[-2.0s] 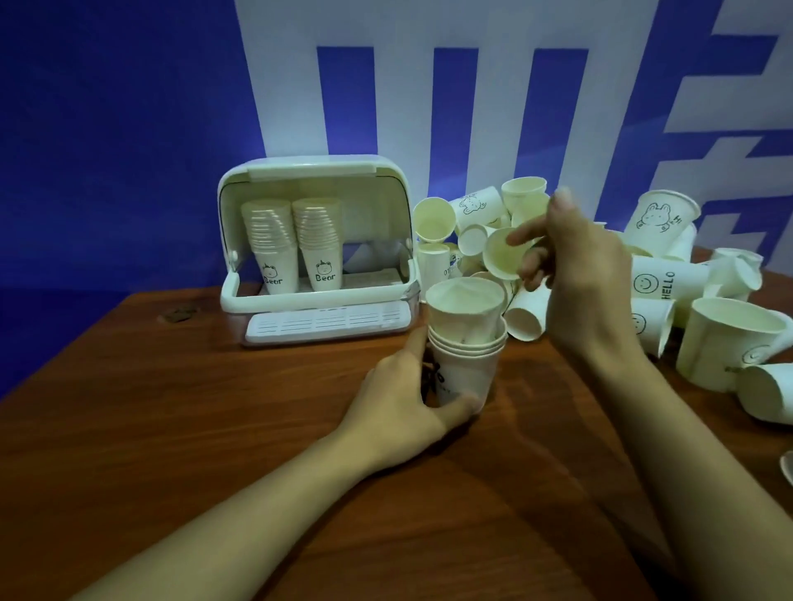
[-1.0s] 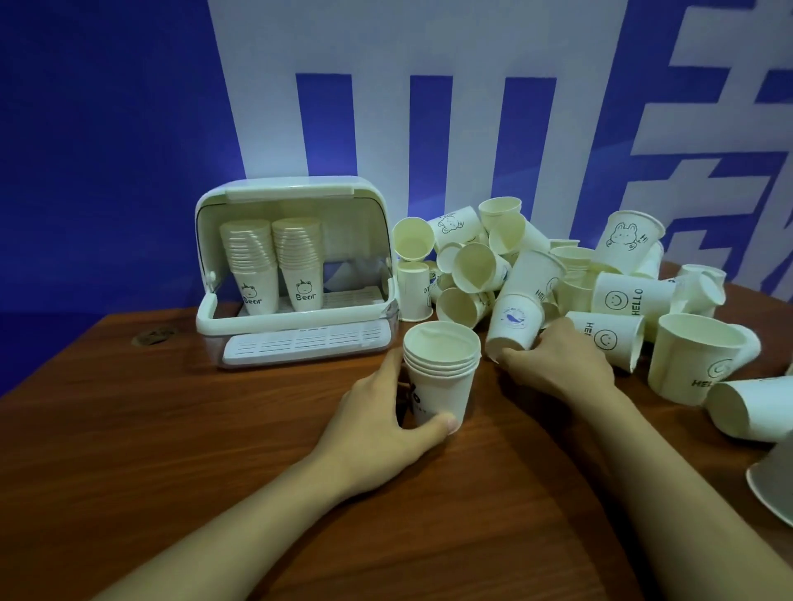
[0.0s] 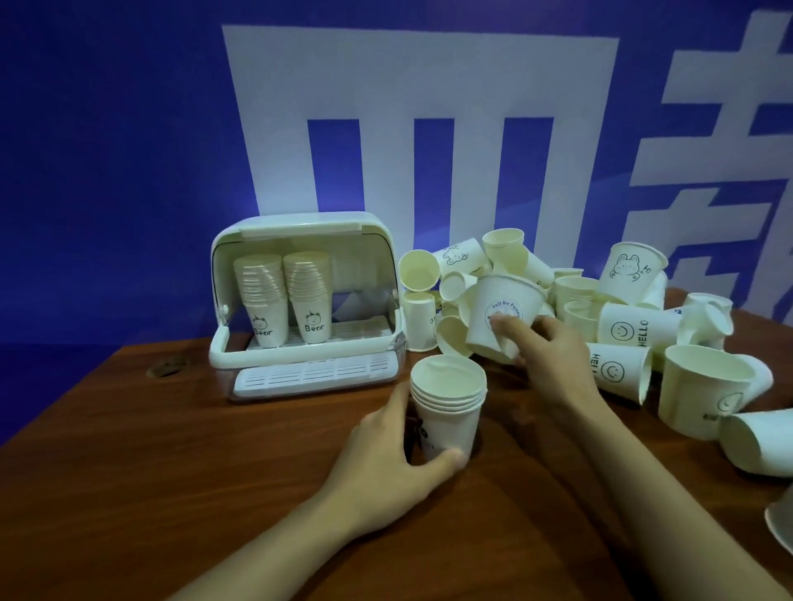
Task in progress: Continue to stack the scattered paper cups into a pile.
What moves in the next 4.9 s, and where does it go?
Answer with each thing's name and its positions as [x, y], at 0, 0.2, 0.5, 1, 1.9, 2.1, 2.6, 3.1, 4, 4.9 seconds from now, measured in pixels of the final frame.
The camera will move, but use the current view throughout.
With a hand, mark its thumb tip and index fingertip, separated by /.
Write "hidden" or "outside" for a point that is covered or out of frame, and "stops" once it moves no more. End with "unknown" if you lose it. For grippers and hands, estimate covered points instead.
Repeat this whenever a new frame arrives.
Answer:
paper cup with round blue logo: [503, 316] [444, 331] [449, 340] [435, 358] hidden hidden hidden hidden hidden hidden
HELLO smiley paper cup: hidden hidden hidden [486, 304] [494, 354] [483, 319] [436, 311] [432, 348] hidden hidden
white paper cup: hidden hidden hidden hidden hidden [500, 359] [500, 359] [500, 359] [525, 366] [438, 358]
left hand: [466, 454]/[440, 375] [466, 452]/[441, 376] [465, 450]/[441, 372] [462, 443]/[431, 373] [464, 449]/[438, 377] [461, 447]/[436, 374] [464, 450]/[440, 385] [463, 449]/[440, 385] [461, 448]/[437, 386] [462, 446]/[438, 394]
right hand: [493, 316]/[503, 340] [445, 350]/[443, 314] [453, 357]/[462, 308] [463, 334]/[451, 328] [501, 333]/[520, 336] [485, 311]/[503, 279] [464, 309]/[455, 291] [454, 351]/[464, 265] [533, 362]/[529, 348] [430, 365]/[440, 330]

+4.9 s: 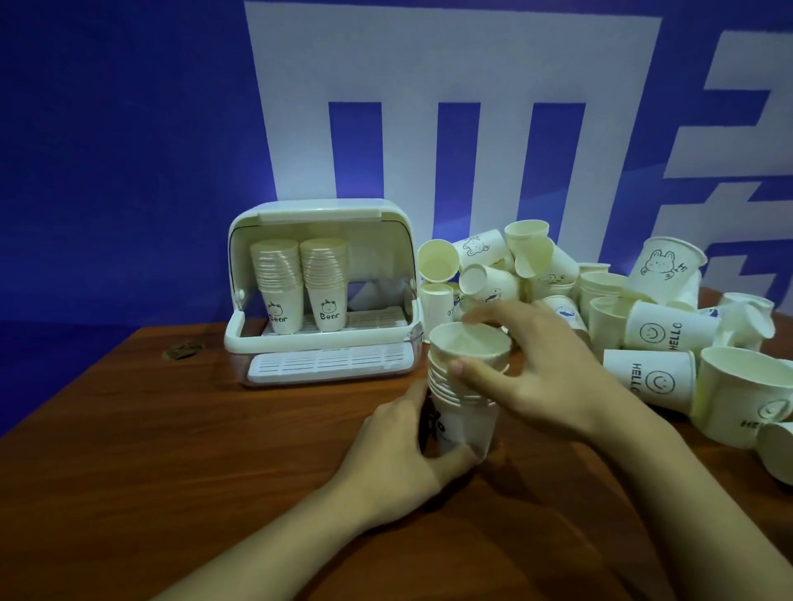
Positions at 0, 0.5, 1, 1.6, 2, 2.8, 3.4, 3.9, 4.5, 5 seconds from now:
HELLO smiley paper cup: [650, 378] [650, 378] [590, 371] [612, 458] [562, 378] [459, 338] hidden hidden hidden hidden
printed white paper cup: [519, 332] [519, 332] [519, 332] [519, 332] [519, 332] [519, 332] [508, 327] [519, 280] [493, 312] [465, 343]
right hand: [454, 358]/[463, 322] [503, 327]/[500, 309] [552, 371]/[589, 345] [491, 393]/[530, 390] [525, 392]/[544, 311] [450, 355]/[439, 337] [507, 380]/[496, 325] [525, 285]/[559, 260] [508, 305]/[530, 240] [468, 345]/[472, 315]

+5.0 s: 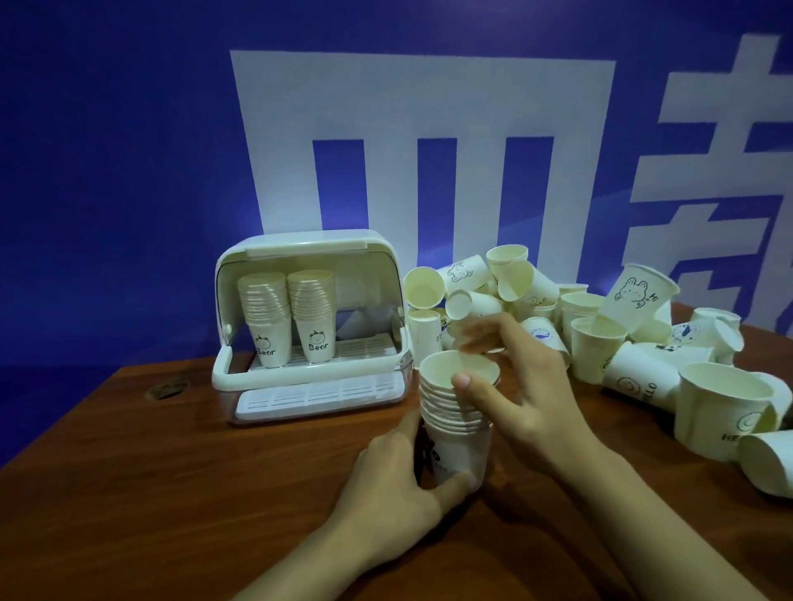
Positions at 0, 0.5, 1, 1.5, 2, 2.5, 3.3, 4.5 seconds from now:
stack of paper cups with % print: [456, 426] [459, 419] [459, 416] [461, 418] [462, 419] [462, 424] [434, 404] [432, 408]
paper cup with blue whale logo: [545, 338] [545, 338] [544, 336] [493, 340] [505, 317] [430, 339] hidden hidden
paper cup with round blue logo: hidden hidden hidden hidden hidden hidden [542, 346] [460, 308]
left hand: [477, 475]/[452, 410] [481, 473]/[456, 402] [482, 473]/[461, 408] [480, 474]/[454, 407] [481, 475]/[456, 409] [477, 468]/[454, 416] [458, 452]/[428, 403] [460, 450]/[424, 396]
right hand: [459, 372]/[461, 341] [509, 374]/[520, 356] [509, 364]/[564, 336] [506, 347]/[544, 351] [506, 315]/[538, 299] [461, 350]/[436, 294] [505, 364]/[527, 355] [446, 330]/[455, 298]

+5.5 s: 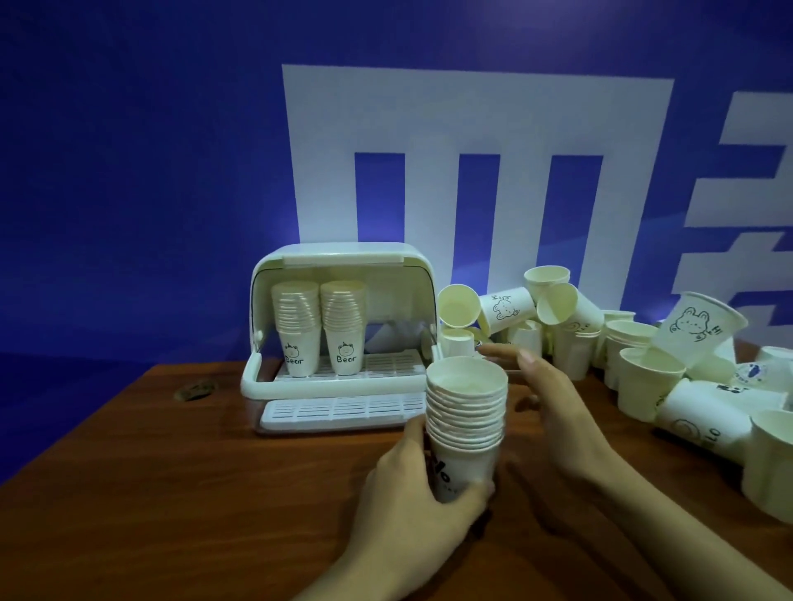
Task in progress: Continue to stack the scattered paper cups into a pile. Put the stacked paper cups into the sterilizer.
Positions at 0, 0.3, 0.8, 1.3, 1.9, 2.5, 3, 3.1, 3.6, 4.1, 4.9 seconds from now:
stack of paper cups with % print: [463, 430] [449, 420] [447, 420] [450, 421] [453, 421] [455, 418] [450, 414] [452, 415] [453, 421] [457, 416] [394, 339]
HELLO smiley paper cup: [456, 343] [458, 340] [499, 382] [486, 302] [452, 357] hidden hidden hidden hidden hidden hidden
paper cup with Hi bunny: [457, 305] [457, 305] [457, 305] [457, 305] [457, 305] [457, 305] [460, 298] [466, 285] [477, 320] [453, 360] hidden
left hand: [492, 481]/[454, 423] [479, 475]/[441, 422] [480, 473]/[438, 417] [481, 475]/[444, 428] [483, 474]/[448, 424] [483, 470]/[443, 427] [476, 460]/[425, 382] [477, 463]/[429, 393] [481, 475]/[446, 428] [478, 471]/[443, 421] [412, 382]/[365, 335]
right hand: [516, 355]/[475, 347] [439, 384]/[445, 335] [472, 395]/[499, 384] [462, 325]/[493, 291] [461, 361]/[462, 301] [490, 326]/[461, 320] [460, 321]/[458, 275] [457, 306]/[476, 262] [474, 304]/[464, 264] [460, 373]/[435, 341] [507, 404]/[495, 390]

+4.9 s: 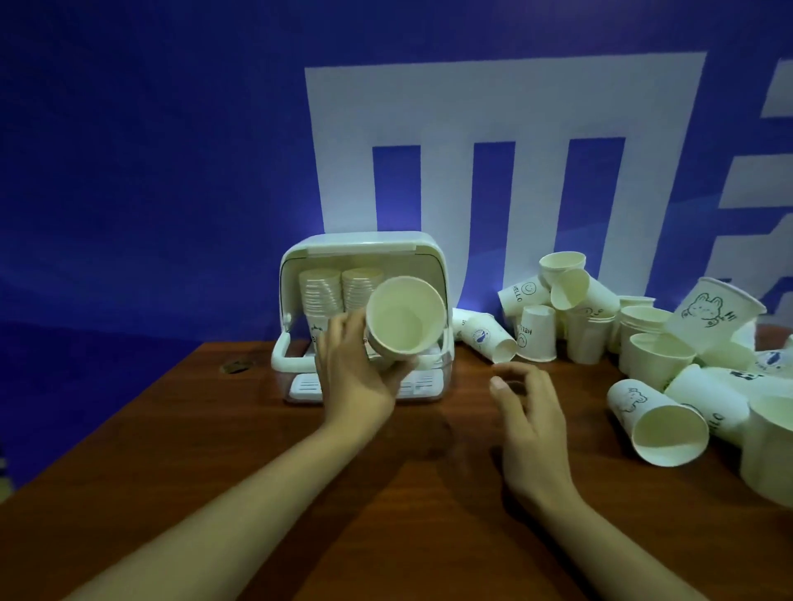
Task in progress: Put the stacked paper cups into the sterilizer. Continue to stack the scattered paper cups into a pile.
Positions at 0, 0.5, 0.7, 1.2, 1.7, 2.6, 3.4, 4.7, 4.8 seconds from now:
stack of paper cups with % print: [401, 322] [409, 310] [410, 307] [403, 303] [403, 294] [402, 308] stops
paper cup with blue whale logo: [488, 338] [488, 338] [488, 338] [488, 338] [488, 338] [511, 325] [488, 428] [507, 452] [488, 444]
paper cup with cartoon animal: [657, 423] [657, 423] [657, 423] [657, 423] [657, 423] [657, 423] [637, 405] [506, 397] [486, 400]
left hand: [417, 360]/[375, 318] [433, 353]/[387, 326] [433, 346]/[395, 333] [423, 336]/[393, 335] [410, 331]/[402, 329] [533, 342]/[498, 345] [509, 476]/[470, 421] [519, 478]/[492, 419] [513, 473]/[491, 408]
right hand: [497, 381]/[490, 369] [486, 383]/[483, 397] [473, 389]/[477, 406] [469, 390]/[473, 412] [466, 387]/[470, 410] [548, 372]/[530, 382] [603, 427]/[635, 374] [475, 402]/[486, 343] [465, 400]/[464, 363]

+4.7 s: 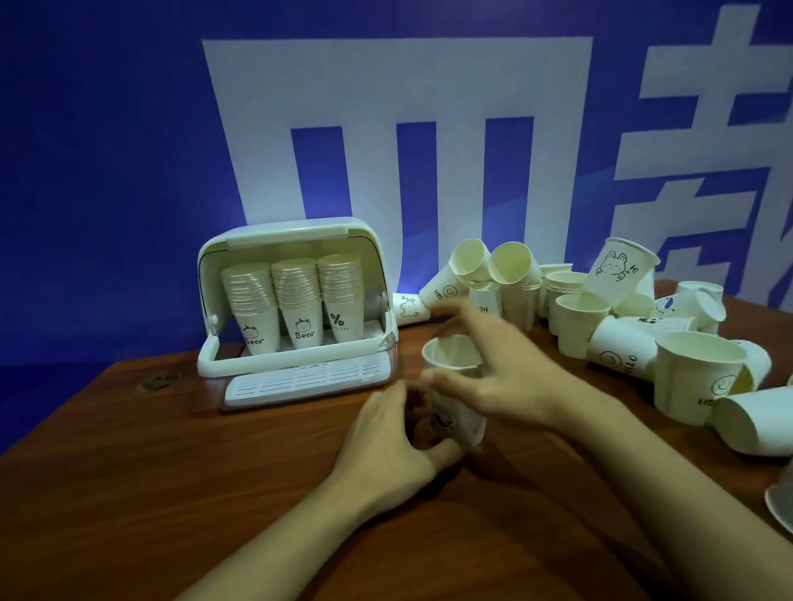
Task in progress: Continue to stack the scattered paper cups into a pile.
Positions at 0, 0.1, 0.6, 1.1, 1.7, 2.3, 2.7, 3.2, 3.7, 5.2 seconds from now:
paper cup with blue whale logo: [458, 419] [440, 415] [389, 380] [389, 371] [388, 377] [392, 387] [396, 376] [397, 375] [399, 389] [420, 372]
paper cup with cartoon animal: [451, 362] [432, 369] hidden hidden hidden hidden hidden hidden hidden hidden
paper cup with bear print: [410, 309] [410, 309] [410, 309] [409, 307] [407, 305] [395, 346] [402, 353] hidden hidden hidden
HELLO smiley paper cup: [441, 289] [441, 289] [441, 289] [441, 289] [441, 289] [441, 289] [441, 289] [425, 318] [411, 315] hidden
left hand: [471, 441]/[441, 391] [466, 438]/[439, 380] [424, 391]/[380, 382] [420, 387]/[378, 380] [421, 382]/[381, 373] [428, 395]/[392, 386] [428, 392]/[392, 386] [428, 392]/[386, 381] [431, 396]/[389, 378] [443, 396]/[405, 385]
right hand: [422, 372]/[426, 315] [412, 372]/[408, 339] [444, 326]/[437, 326] [406, 331]/[399, 285] [392, 300]/[422, 275] [393, 345]/[405, 296] [407, 357]/[406, 336] [398, 311]/[427, 344] [399, 345]/[402, 347] [484, 340]/[491, 286]

